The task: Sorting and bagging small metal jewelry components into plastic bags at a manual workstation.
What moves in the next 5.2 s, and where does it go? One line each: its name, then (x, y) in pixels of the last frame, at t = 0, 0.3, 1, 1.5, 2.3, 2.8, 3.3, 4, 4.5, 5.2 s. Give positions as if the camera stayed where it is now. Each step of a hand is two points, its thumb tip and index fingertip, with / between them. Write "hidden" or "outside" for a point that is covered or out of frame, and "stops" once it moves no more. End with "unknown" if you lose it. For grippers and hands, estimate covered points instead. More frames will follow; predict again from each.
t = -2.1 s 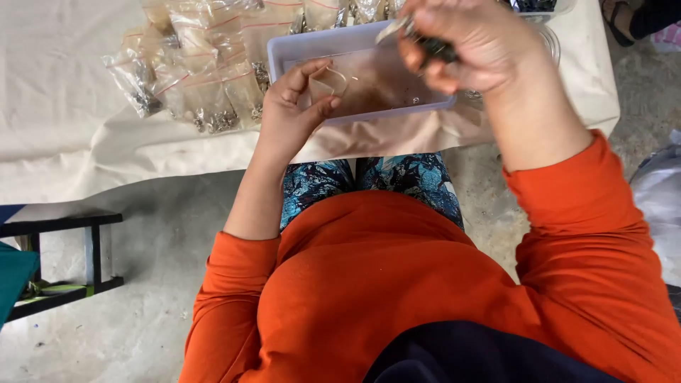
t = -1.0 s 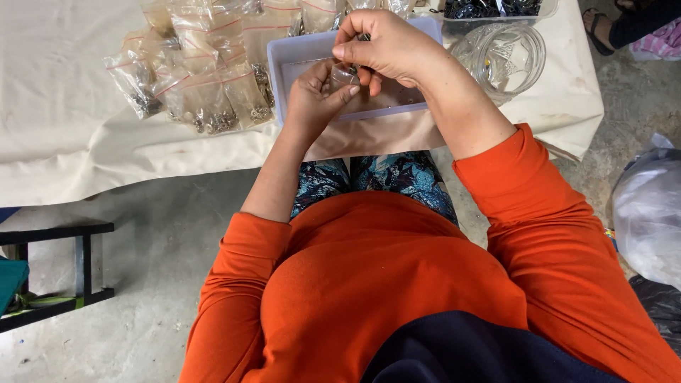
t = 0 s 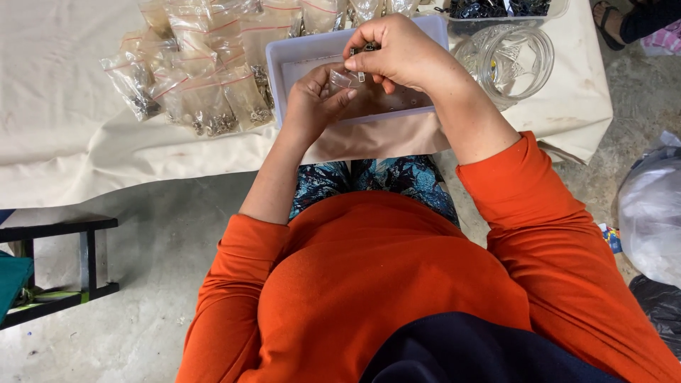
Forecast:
small yellowish zip bag: (340, 83) (336, 83) (340, 80) (341, 83) (343, 86) (342, 90) (341, 89) (341, 87) (342, 93) (355, 113)
handful of dark metal clips: (363, 59) (368, 53) (379, 54) (378, 48) (352, 57) (355, 60) (349, 64) (357, 59) hidden hidden
left hand: (356, 93)/(350, 69) (354, 92)/(350, 70) (353, 91)/(346, 66) (355, 93)/(351, 71) (356, 94)/(353, 78) (357, 94)/(352, 76) (358, 95)/(346, 89) (355, 96)/(354, 83) (356, 100)/(357, 75) (347, 110)/(355, 111)
right hand: (346, 63)/(348, 63) (349, 68)/(347, 69) (365, 42)/(360, 31) (366, 33)/(361, 21) (336, 68)/(337, 69) (351, 74)/(333, 63) (348, 68)/(329, 68) (343, 61)/(337, 53) (362, 88)/(348, 92) (351, 103)/(351, 97)

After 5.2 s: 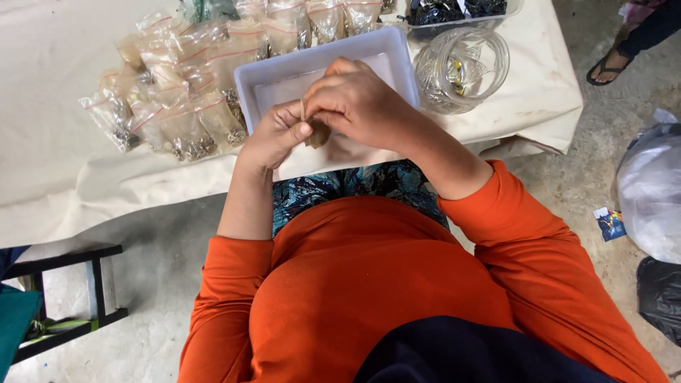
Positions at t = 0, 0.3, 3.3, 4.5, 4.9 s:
small yellowish zip bag: (317, 130) (286, 105) (294, 99) stops
left hand: (308, 128)/(319, 127) (292, 107)/(299, 87) (290, 95)/(300, 85) (294, 100)/(296, 81) (300, 101)/(300, 80)
right hand: (312, 120)/(311, 115) outside outside outside unknown

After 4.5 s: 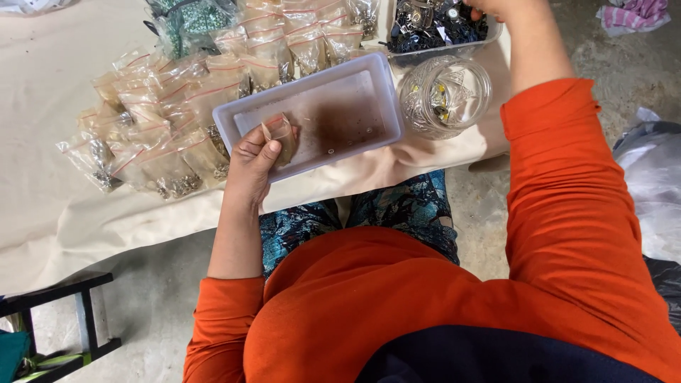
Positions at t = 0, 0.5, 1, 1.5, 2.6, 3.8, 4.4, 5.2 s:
small yellowish zip bag: (280, 138) (281, 142) (284, 139) (285, 140) (286, 140) (212, 147) (248, 151) (228, 141)
small bunch of metal jewelry parts: hidden hidden (503, 11) (409, 49) (288, 127) hidden (279, 115) hidden
left hand: (279, 140)/(281, 119) (286, 142)/(284, 118) (282, 145)/(285, 118) (297, 149)/(283, 119) (298, 151)/(287, 116) (230, 159)/(223, 130) (261, 163)/(248, 135) (244, 155)/(226, 124)

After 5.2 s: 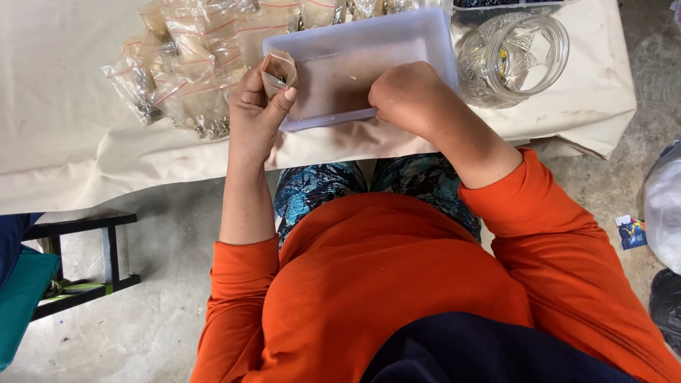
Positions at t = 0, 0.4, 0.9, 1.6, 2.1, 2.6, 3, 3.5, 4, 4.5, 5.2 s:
small yellowish zip bag: (279, 73) (286, 77) (304, 75) (317, 71) (320, 71) (317, 72) (323, 66) (329, 70) (339, 81) (365, 79) (361, 111)
small bunch of metal jewelry parts: hidden hidden (377, 60) (368, 44) (341, 45) (331, 34) hidden hidden hidden hidden hidden
left hand: (293, 90)/(278, 55) (302, 93)/(288, 56) (315, 91)/(306, 58) (328, 83)/(319, 50) (334, 83)/(326, 49) (330, 78)/(330, 57) (336, 79)/(330, 44) (340, 84)/(342, 55) (341, 112)/(357, 81) (348, 111)/(356, 97) (343, 131)/(349, 130)
right hand: (387, 109)/(396, 119) (367, 122)/(375, 123) (380, 38)/(362, 39) (344, 31)/(334, 27) (316, 34)/(316, 35) (308, 47)/(302, 49) outside (317, 2)/outside (335, 63)/(344, 67) (377, 52)/(381, 64) (375, 102)/(371, 95)

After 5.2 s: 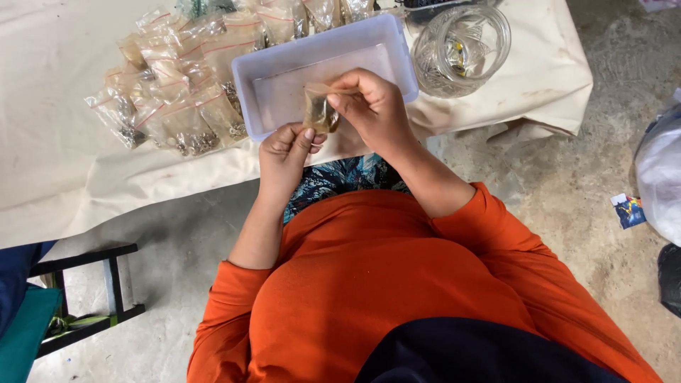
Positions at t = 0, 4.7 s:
small yellowish zip bag: (322, 109) outside
left hand: (311, 130)/(317, 129) (162, 135)/(152, 109)
right hand: (330, 96)/(328, 92) (369, 16)/(373, 1)

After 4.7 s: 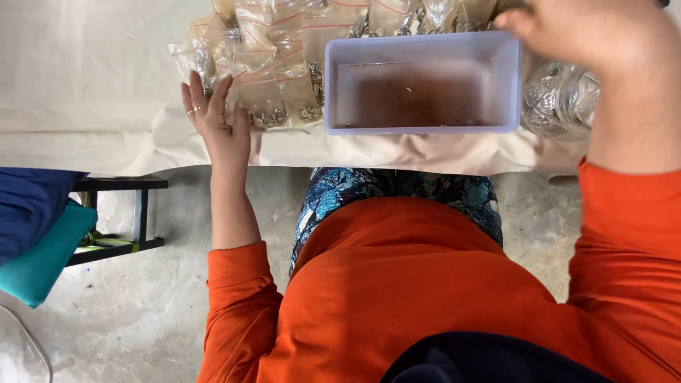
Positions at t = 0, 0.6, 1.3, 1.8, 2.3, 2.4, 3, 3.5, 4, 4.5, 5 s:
small yellowish zip bag: (504, 11) (518, 13) (518, 13) (518, 13) (518, 13) (518, 13) hidden hidden hidden hidden hidden
clear zip bag with red seal: hidden hidden (394, 59) (406, 95) (415, 106) (414, 114) (408, 119) (400, 101) (403, 60) (440, 40) (443, 38)
bunch of small silver jewelry components: hidden hidden (394, 89) (398, 125) hidden hidden hidden (378, 106) (410, 64) (427, 85) (424, 84)
left hand: (234, 106)/(232, 79) (303, 42)/(300, 22) (376, 43)/(365, 49) (414, 94)/(418, 61) (412, 127)/(414, 83) (411, 132)/(413, 87) (413, 142)/(406, 79) (391, 119)/(383, 58) (400, 59)/(363, 2) (450, 57)/outside (449, 54)/outside
right hand: (496, 43)/(504, 27) (410, 208)/(389, 184) (415, 94)/(381, 80) (413, 111)/(399, 103) (420, 129)/(434, 119) (425, 130)/(433, 132) (427, 114)/(415, 110) (430, 86)/(429, 77) (425, 58)/(426, 48) (429, 52)/(414, 46) (425, 48)/(419, 50)

